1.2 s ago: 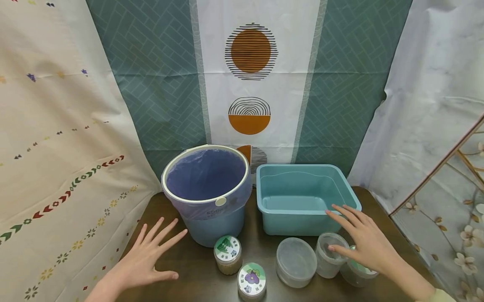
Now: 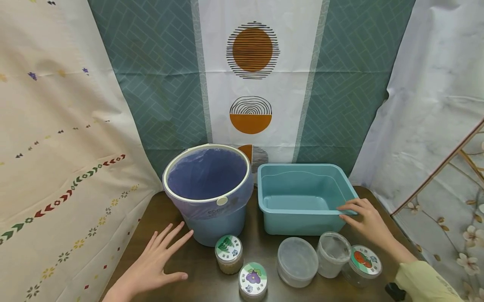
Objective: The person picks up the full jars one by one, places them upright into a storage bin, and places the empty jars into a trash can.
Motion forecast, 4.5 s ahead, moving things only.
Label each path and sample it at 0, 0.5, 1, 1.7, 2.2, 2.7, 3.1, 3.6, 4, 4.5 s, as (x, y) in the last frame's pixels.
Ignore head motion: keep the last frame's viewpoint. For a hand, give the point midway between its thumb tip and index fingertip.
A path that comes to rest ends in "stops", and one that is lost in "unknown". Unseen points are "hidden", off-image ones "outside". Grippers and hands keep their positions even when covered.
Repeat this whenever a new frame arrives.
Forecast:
filled jar with green plant label lid: (228, 253) (228, 253) (228, 253) (228, 253) (228, 253) (231, 254) (231, 255) (230, 257) (233, 250) (251, 244)
left hand: (188, 254) (199, 258) (212, 259) (227, 253) (234, 252) (233, 252) (232, 253) (232, 256) (236, 250) (255, 243)

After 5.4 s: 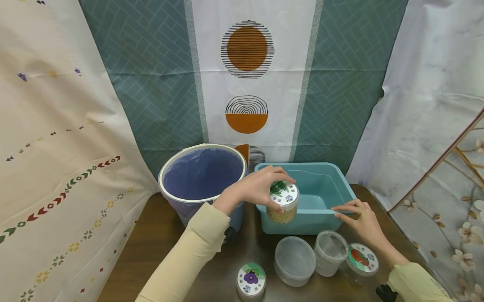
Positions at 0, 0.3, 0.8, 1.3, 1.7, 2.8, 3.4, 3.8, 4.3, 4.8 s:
filled jar with green plant label lid: (283, 200) (291, 187) (296, 180) (292, 178) (293, 178) (288, 205) stops
left hand: (287, 198) (296, 185) (299, 175) (296, 173) (295, 175) (293, 178) (296, 178) (298, 183) (292, 206) (278, 238)

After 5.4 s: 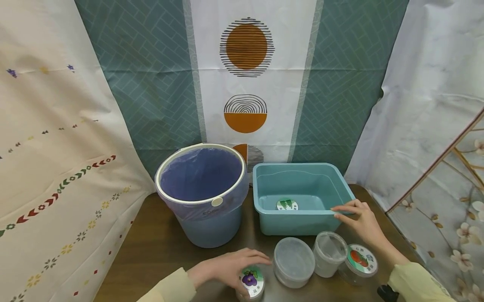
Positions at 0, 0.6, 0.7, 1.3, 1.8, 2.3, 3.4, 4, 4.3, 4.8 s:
filled jar with purple flower label lid: (252, 284) (252, 285) (251, 286) (252, 275) (270, 237) (291, 195) (289, 162) (295, 175) (296, 181) (309, 182)
left hand: (258, 281) (256, 288) (256, 287) (255, 275) (273, 237) (294, 192) (290, 159) (297, 172) (298, 178) (310, 179)

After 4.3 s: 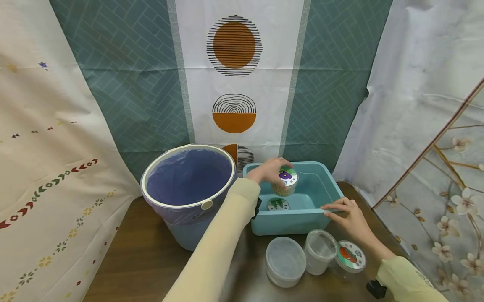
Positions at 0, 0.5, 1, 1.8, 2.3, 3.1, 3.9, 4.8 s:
filled jar with purple flower label lid: (286, 180) (299, 181) (300, 203) stops
left hand: (288, 178) (299, 178) (304, 170) unknown

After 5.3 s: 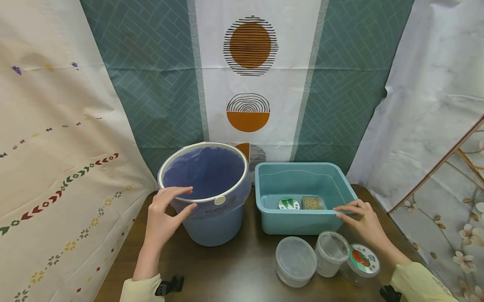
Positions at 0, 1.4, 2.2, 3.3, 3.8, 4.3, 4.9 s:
empty clear jar with orange and green label lid: (361, 263) (361, 263) (361, 263) (362, 262) (363, 263) (365, 261) (374, 226)
right hand: (335, 214) (335, 214) (337, 214) (359, 257) (362, 261) (366, 257) (376, 224)

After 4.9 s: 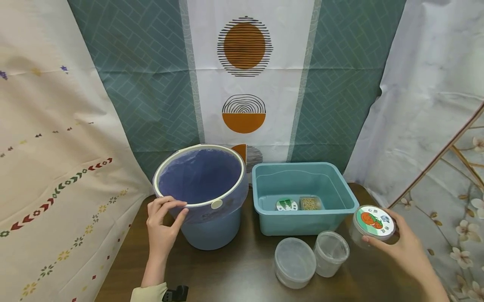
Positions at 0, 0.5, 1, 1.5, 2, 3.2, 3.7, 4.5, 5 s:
empty clear jar with orange and green label lid: (372, 226) (339, 200) (302, 186) (271, 167) (237, 156) (192, 176) hidden hidden hidden
right hand: (374, 223) (337, 198) (300, 182) (270, 163) (236, 152) (188, 170) (195, 174) (212, 172) (236, 175)

